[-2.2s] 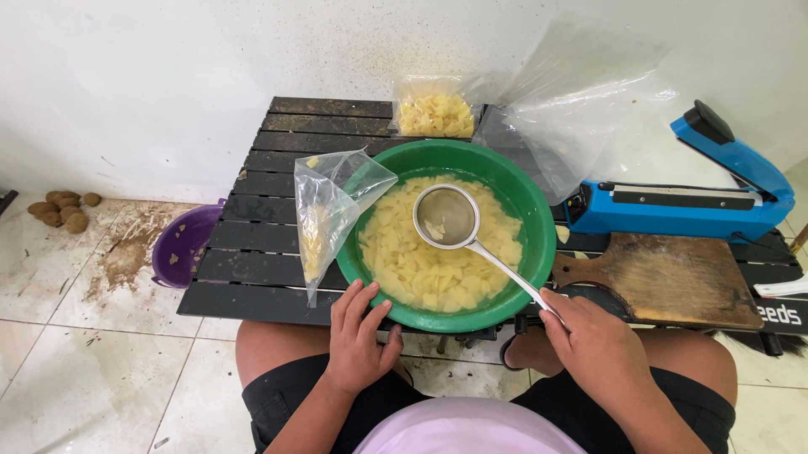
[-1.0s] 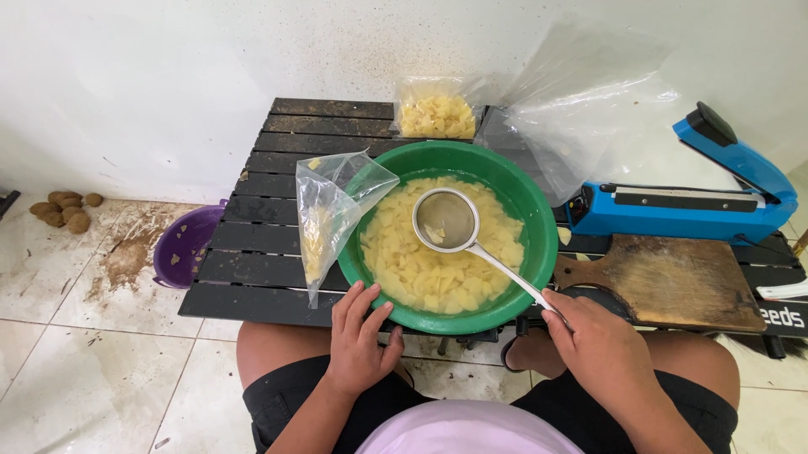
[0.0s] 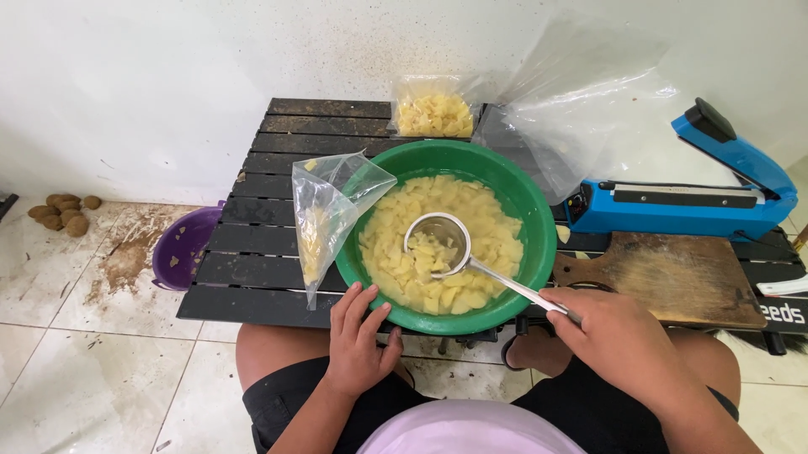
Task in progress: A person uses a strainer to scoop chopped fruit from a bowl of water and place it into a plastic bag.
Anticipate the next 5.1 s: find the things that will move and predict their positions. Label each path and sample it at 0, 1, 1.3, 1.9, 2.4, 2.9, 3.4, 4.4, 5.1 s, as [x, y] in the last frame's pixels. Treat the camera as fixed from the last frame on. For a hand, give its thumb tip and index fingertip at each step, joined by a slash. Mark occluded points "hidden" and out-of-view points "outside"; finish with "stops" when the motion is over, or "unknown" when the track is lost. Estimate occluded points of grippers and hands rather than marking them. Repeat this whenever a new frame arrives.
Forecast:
metal mesh strainer with long handle: [457, 255] [469, 248] [463, 251] [457, 251] [466, 240] [463, 239] [475, 236] stops
right hand: [559, 316]/[544, 294] [564, 324]/[558, 300] [563, 321]/[551, 302] [558, 318]/[552, 298] [562, 315]/[560, 297] [562, 316]/[558, 298] [568, 312]/[568, 294] stops

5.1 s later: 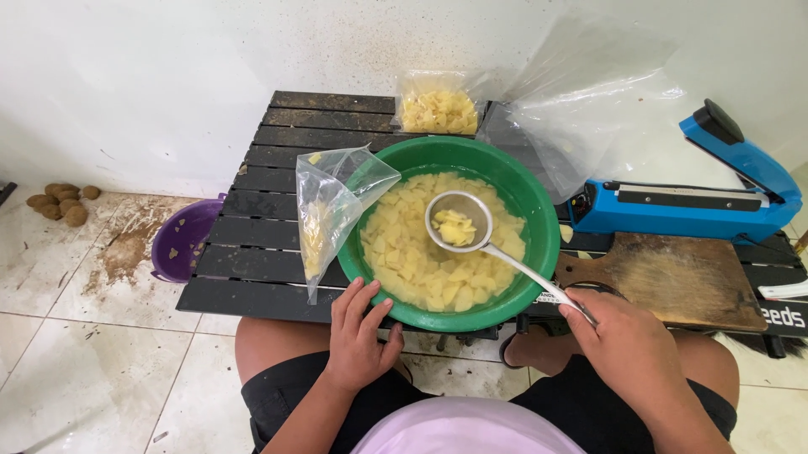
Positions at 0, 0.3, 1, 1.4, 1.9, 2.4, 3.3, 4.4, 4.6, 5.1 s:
metal mesh strainer with long handle: [476, 237] [475, 237] [495, 201] [490, 212] [507, 192] [509, 197] [505, 206] [512, 179] [487, 225] [496, 185]
right hand: [570, 312]/[571, 297] [574, 310]/[574, 292] [587, 303]/[591, 284] [584, 303]/[591, 283] [596, 299]/[603, 280] [606, 301]/[613, 286] [608, 300]/[614, 282] [607, 292]/[614, 276] [588, 302]/[593, 282] [598, 299]/[602, 273]

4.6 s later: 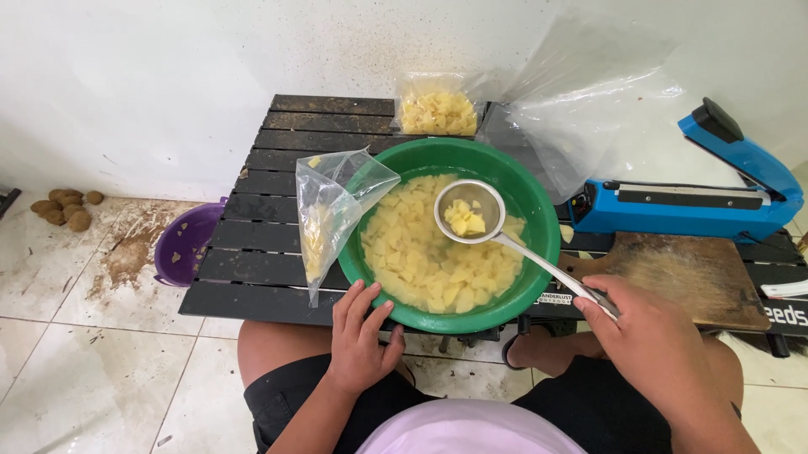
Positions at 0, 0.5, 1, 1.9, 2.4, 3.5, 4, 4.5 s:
metal mesh strainer with long handle: [487, 227] [496, 187] [489, 218] [503, 190] [490, 214] [494, 204] [492, 195] [489, 219]

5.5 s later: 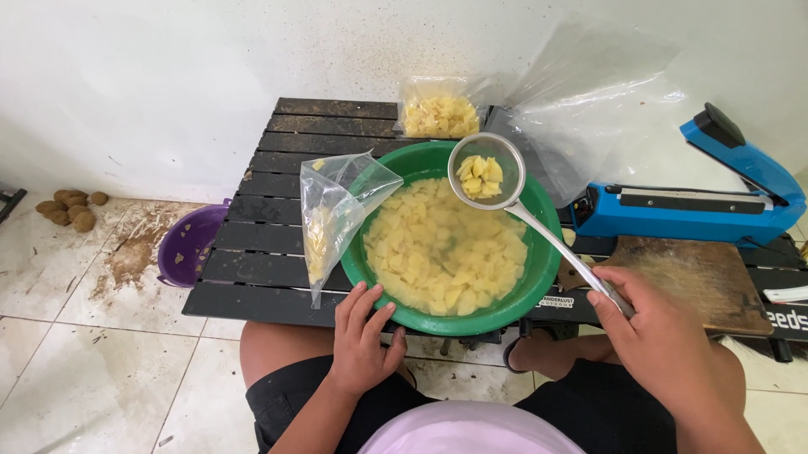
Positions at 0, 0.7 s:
metal mesh strainer with long handle: [504, 193] [482, 220]
right hand: [599, 298]/[598, 278] [571, 317]/[566, 287]

